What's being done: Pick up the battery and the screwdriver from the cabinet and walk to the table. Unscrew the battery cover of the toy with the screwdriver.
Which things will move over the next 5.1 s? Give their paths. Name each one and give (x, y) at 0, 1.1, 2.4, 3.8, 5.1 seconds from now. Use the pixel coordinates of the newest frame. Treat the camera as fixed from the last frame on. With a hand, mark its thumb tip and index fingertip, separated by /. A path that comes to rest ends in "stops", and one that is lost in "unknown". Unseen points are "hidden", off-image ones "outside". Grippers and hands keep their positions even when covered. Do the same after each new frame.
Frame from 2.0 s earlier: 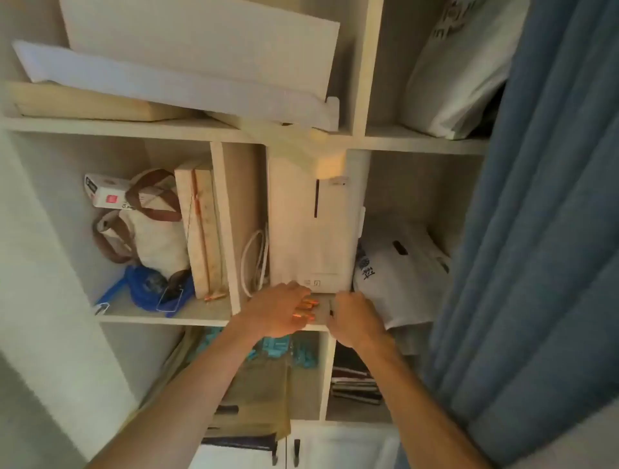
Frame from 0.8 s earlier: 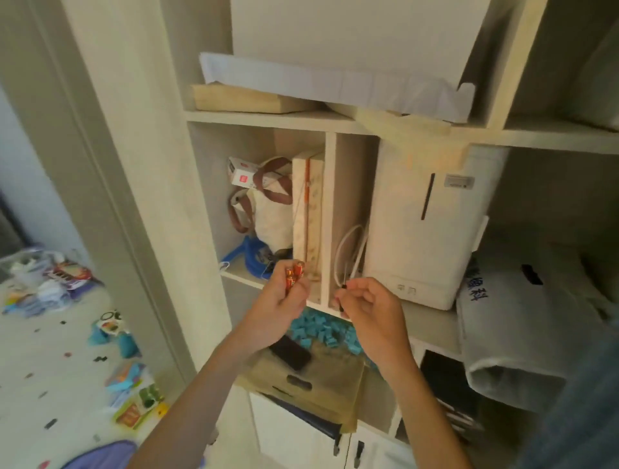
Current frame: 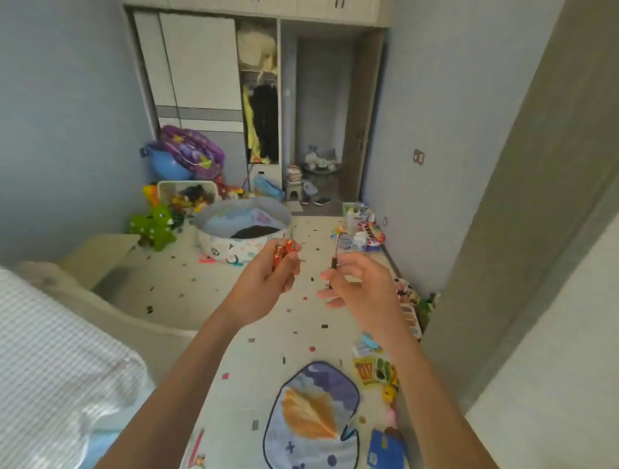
small black screwdriver: (335, 261) (260, 159) (122, 137) (70, 253) (76, 260)
orange AA battery: (289, 248) (243, 155) (110, 136) (68, 261) (78, 264)
orange AA battery: (281, 252) (241, 155) (108, 139) hidden (78, 270)
orange AA battery: (277, 258) (239, 157) (109, 140) hidden (80, 271)
left hand: (292, 250)/(298, 257) (244, 157)/(246, 162) (109, 140)/(111, 141) (70, 261)/(69, 263) (62, 264)/(49, 268)
right hand: (332, 271)/(331, 264) (259, 163)/(259, 162) (124, 142)/(125, 139) (72, 255)/(72, 253) (79, 261)/(78, 260)

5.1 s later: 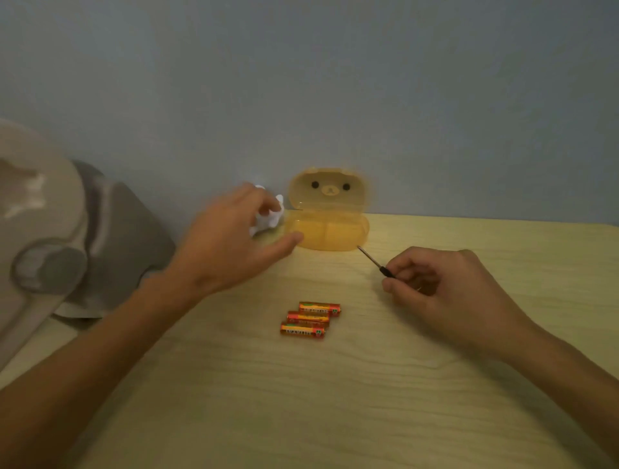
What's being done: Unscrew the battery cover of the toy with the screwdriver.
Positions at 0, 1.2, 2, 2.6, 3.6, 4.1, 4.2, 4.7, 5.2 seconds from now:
small black screwdriver: (385, 271) (380, 261) (354, 262) (356, 272) (365, 262) (383, 275) (383, 287) hidden hidden
white toy airplane: (268, 211) (298, 259) (302, 260) (300, 261) (300, 260) (296, 255) (297, 256) (311, 243) (320, 240)
white battery cover: hidden (296, 258) (301, 260) (300, 260) (301, 258) (294, 253) (294, 253) (303, 239) (308, 242)
left hand: (300, 239)/(279, 211) (312, 287)/(301, 231) (313, 294)/(310, 230) (314, 295)/(309, 232) (314, 291)/(307, 233) (309, 281)/(296, 230) (310, 279)/(298, 230) (326, 257)/(314, 209) (340, 258)/(321, 215)
right hand: (386, 283)/(386, 279) (399, 266)/(390, 252) (351, 248)/(399, 268) (362, 264)/(407, 292) (367, 261)/(365, 258) (385, 266)/(392, 276) (382, 286)/(388, 291) (346, 243)/(336, 225) (341, 259)/(335, 231)

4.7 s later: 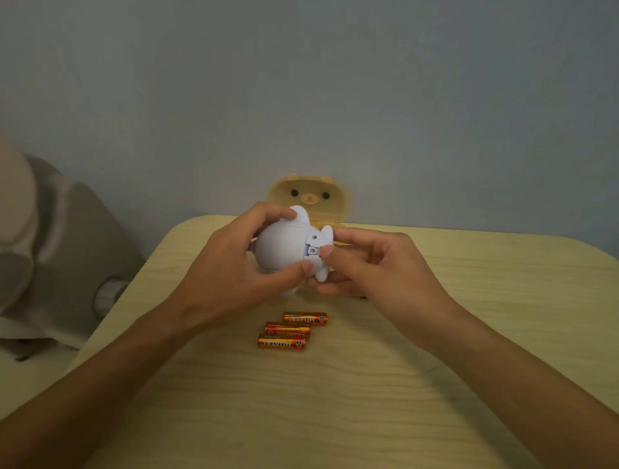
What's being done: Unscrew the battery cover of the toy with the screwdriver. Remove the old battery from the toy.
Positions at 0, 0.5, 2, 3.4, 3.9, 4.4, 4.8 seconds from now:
white toy airplane: (292, 250) (301, 247) (327, 273) (333, 276) (334, 276) (329, 279) (327, 282)
white battery cover: (283, 246) (288, 248) hidden (218, 268) stops
dark blue AA battery: hidden hidden (320, 256) (293, 240) hidden hidden hidden
dark blue AA battery: hidden hidden (337, 278) (336, 282) (334, 284) (319, 282) (317, 287)
left hand: (308, 262)/(295, 214) (323, 263)/(303, 220) (333, 277)/(333, 253) (297, 235)/(303, 221) (353, 288)/(348, 272) (351, 275)/(340, 269) (351, 278)/(326, 267)
right hand: (327, 249)/(317, 232) (323, 266)/(317, 237) (364, 262)/(344, 260) (374, 267)/(357, 273) (372, 265)/(353, 265) (361, 262)/(342, 268) (359, 272)/(338, 275)

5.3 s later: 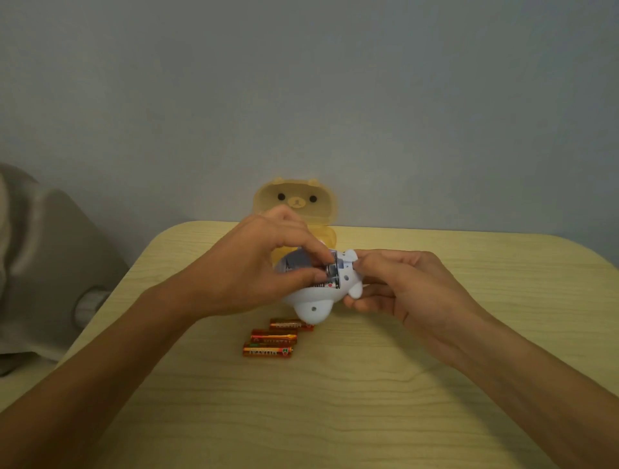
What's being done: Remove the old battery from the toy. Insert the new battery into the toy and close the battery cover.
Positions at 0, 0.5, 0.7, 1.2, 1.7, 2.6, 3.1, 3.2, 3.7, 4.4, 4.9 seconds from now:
white toy airplane: (317, 278) (316, 272) (312, 275) (321, 279) (321, 289) (339, 274) (352, 273) (353, 273) (354, 273) (333, 294) (334, 283)
orange AA battery: (291, 324) (291, 324) (291, 324) (291, 324) (291, 324) (291, 324) (291, 324) (295, 323) (319, 278) (324, 274) (333, 272)
dark blue AA battery: (321, 270) (281, 236) (281, 240) hidden hidden (278, 243) stops
dark blue AA battery: (323, 284) (315, 281) (310, 283) (315, 285) (316, 285) (280, 238) stops
left hand: (324, 277)/(334, 256) (283, 237)/(289, 228) (281, 241)/(287, 233) (336, 298)/(335, 284) (344, 293)/(325, 276) (276, 242)/(288, 228) (314, 311)/(315, 301) (316, 311)/(318, 300) (312, 283)/(323, 272) (338, 271)/(343, 264) (297, 265)/(301, 261)
right hand: (357, 270)/(339, 271) (356, 267)/(340, 264) (352, 266)/(338, 266) (357, 266)/(341, 270) (353, 275)/(335, 279) (379, 265)/(362, 269) (391, 264)/(376, 267) (391, 263)/(376, 267) (391, 264)/(377, 268) (371, 281)/(354, 284) (377, 278)/(362, 283)

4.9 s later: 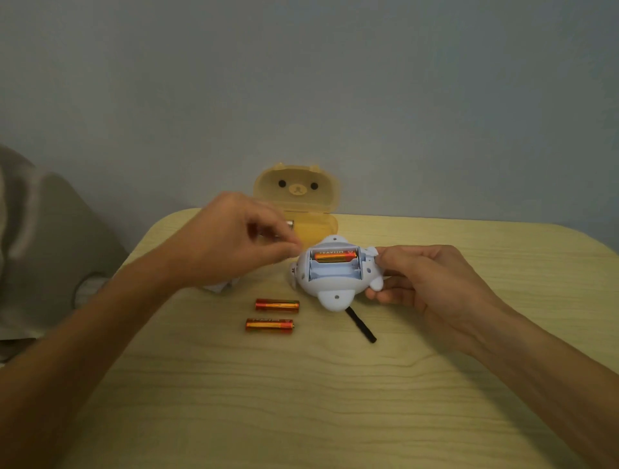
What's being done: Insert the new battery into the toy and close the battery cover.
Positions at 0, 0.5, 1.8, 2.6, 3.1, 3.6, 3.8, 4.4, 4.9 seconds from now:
white toy airplane: (336, 270) (334, 272) (329, 274) (331, 274) (329, 283) (330, 286) (329, 284) (328, 281) (321, 282)
white battery cover: (217, 285) (217, 285) (217, 285) (217, 285) (217, 285) (217, 285) (217, 285) (215, 278) (215, 273)
orange AA battery: (335, 256) (332, 257) (334, 258) (330, 260) (336, 263) (339, 263) (340, 263) (329, 264) (318, 266)
orange AA battery: (277, 305) (279, 325) (329, 269) (330, 271) (326, 275) (325, 275) (325, 276) (324, 276) (320, 277)
orange AA battery: (270, 325) (270, 325) (270, 325) (307, 284) (332, 256) (332, 275) (334, 284) (325, 287) (318, 289)
left hand: (298, 251)/(302, 247) (285, 326)/(285, 315) (327, 268)/(328, 265) unknown
right hand: (379, 264)/(363, 269) (376, 263)/(360, 268) (369, 263)/(354, 264) (372, 264)/(358, 268) (370, 269)/(353, 266) (368, 267)/(351, 264) (369, 269)/(351, 267) (369, 265)/(354, 267) (364, 268)/(348, 269)

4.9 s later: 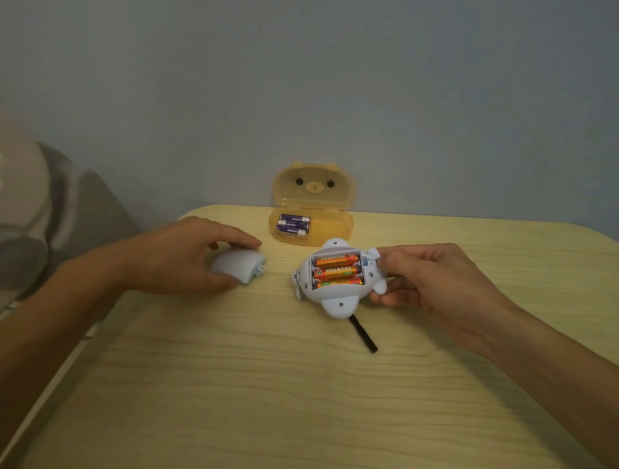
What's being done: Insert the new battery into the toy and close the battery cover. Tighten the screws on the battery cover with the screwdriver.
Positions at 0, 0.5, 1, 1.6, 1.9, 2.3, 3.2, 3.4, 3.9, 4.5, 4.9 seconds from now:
small black screwdriver: (359, 328) (359, 328) (359, 328) (359, 328) (359, 328) (375, 315) (385, 279) (377, 274) stops
white toy airplane: (339, 276) (338, 277) (335, 278) (336, 277) (331, 274) (317, 271) (307, 272) stops
white battery cover: (238, 265) (342, 258) (335, 264) (331, 270) (331, 271) (316, 269) (316, 273) stops
left hand: (235, 281)/(264, 244) (351, 290)/(354, 232) (336, 298)/(342, 239) (341, 299)/(340, 245) (336, 303)/(339, 241) (323, 302)/(321, 241) stops
right hand: (381, 262)/(365, 263) (376, 263)/(358, 263) (369, 257)/(356, 264) (363, 257)/(360, 264) (369, 264)/(378, 259) (383, 316)/(388, 322) (402, 282)/(402, 278) (426, 281)/(393, 266) (388, 270)/(428, 294) (391, 272)/(400, 276) (397, 269)/(388, 266)

